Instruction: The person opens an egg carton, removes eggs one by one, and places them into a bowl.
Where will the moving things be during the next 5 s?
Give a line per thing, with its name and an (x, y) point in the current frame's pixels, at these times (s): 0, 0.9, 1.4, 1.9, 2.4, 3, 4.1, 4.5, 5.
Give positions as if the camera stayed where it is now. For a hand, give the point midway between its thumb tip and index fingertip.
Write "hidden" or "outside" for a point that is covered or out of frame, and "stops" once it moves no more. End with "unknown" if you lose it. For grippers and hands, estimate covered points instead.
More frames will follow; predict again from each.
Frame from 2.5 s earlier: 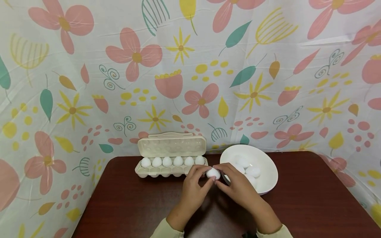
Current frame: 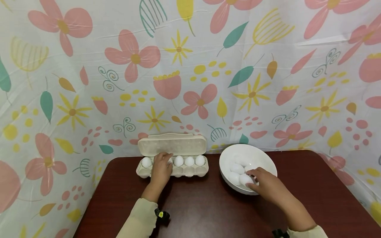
white egg: (170, 161) (171, 159) (171, 159) (171, 159) (171, 159) (171, 158) (188, 168) (198, 177) (206, 182)
left hand: (178, 158) (177, 158) (178, 158) (179, 158) (179, 158) (178, 157) (197, 168) (206, 177) (214, 182)
right hand: (252, 180) (253, 183) (253, 183) (252, 184) (252, 183) (254, 182) (235, 172) (224, 179) (216, 184)

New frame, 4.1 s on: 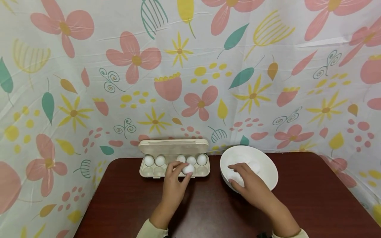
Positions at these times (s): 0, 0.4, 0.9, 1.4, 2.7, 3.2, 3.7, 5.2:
white egg: (188, 170) (198, 178) (207, 184) (209, 187) (233, 174) (238, 177) (239, 181) (235, 179)
left hand: (197, 170) (207, 178) (215, 184) (218, 186) (189, 164) (176, 159) (169, 159) (169, 159)
right hand: (235, 174) (225, 181) (216, 186) (215, 188) (239, 176) (245, 176) (246, 181) (242, 181)

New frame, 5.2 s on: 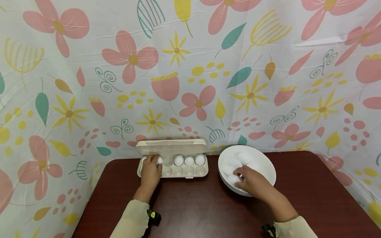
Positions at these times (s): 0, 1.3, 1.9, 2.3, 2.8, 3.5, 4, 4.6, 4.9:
white egg: (160, 160) (159, 159) (166, 160) (177, 167) (193, 179) (201, 186) (202, 186) (212, 179) (220, 174)
left hand: (167, 159) (166, 158) (174, 159) (185, 166) (201, 177) (210, 185) (211, 185) (192, 173) (181, 168)
right hand: (241, 180) (244, 169) (234, 171) (224, 176) (212, 183) (208, 187) (208, 186) (219, 180) (228, 175)

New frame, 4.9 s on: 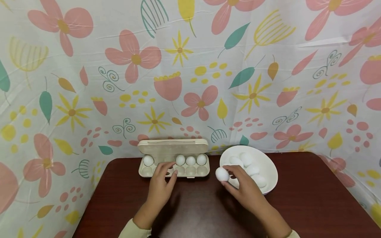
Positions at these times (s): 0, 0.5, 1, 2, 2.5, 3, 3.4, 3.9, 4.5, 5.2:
white egg: (222, 174) (234, 169) (241, 168) (242, 171) (241, 171) (241, 172) (240, 172) (240, 172) (242, 174) (242, 174)
white egg: (148, 161) (148, 161) (149, 160) (151, 160) (151, 159) (151, 160) (151, 160) (150, 159) (152, 159) (175, 171)
left hand: (183, 167) (170, 161) (162, 157) (157, 159) (157, 158) (157, 159) (157, 159) (157, 159) (161, 159) (183, 170)
right hand: (229, 176) (241, 170) (248, 168) (249, 171) (249, 173) (248, 173) (248, 173) (248, 172) (246, 166) (226, 175)

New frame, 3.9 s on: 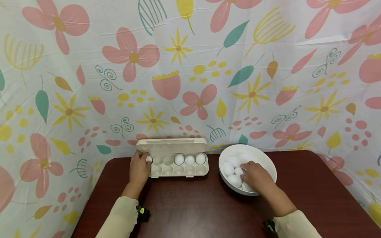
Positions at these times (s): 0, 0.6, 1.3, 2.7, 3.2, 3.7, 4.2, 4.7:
white egg: (149, 159) (151, 159) (174, 170) (203, 184) (203, 185) (212, 180) (228, 175) (243, 176)
left hand: (156, 158) (160, 159) (182, 170) (212, 184) (213, 184) (206, 174) (192, 162) (186, 158)
right hand: (247, 171) (245, 166) (226, 175) (210, 186) (210, 186) (219, 181) (235, 176) (249, 178)

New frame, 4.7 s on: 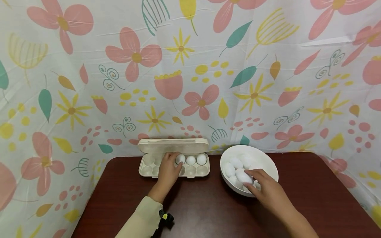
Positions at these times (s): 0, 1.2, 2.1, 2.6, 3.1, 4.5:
white egg: (244, 177) (257, 182) (257, 184) (256, 186) stops
right hand: (251, 179) (263, 182) (264, 185) (262, 185) (258, 183) (260, 180)

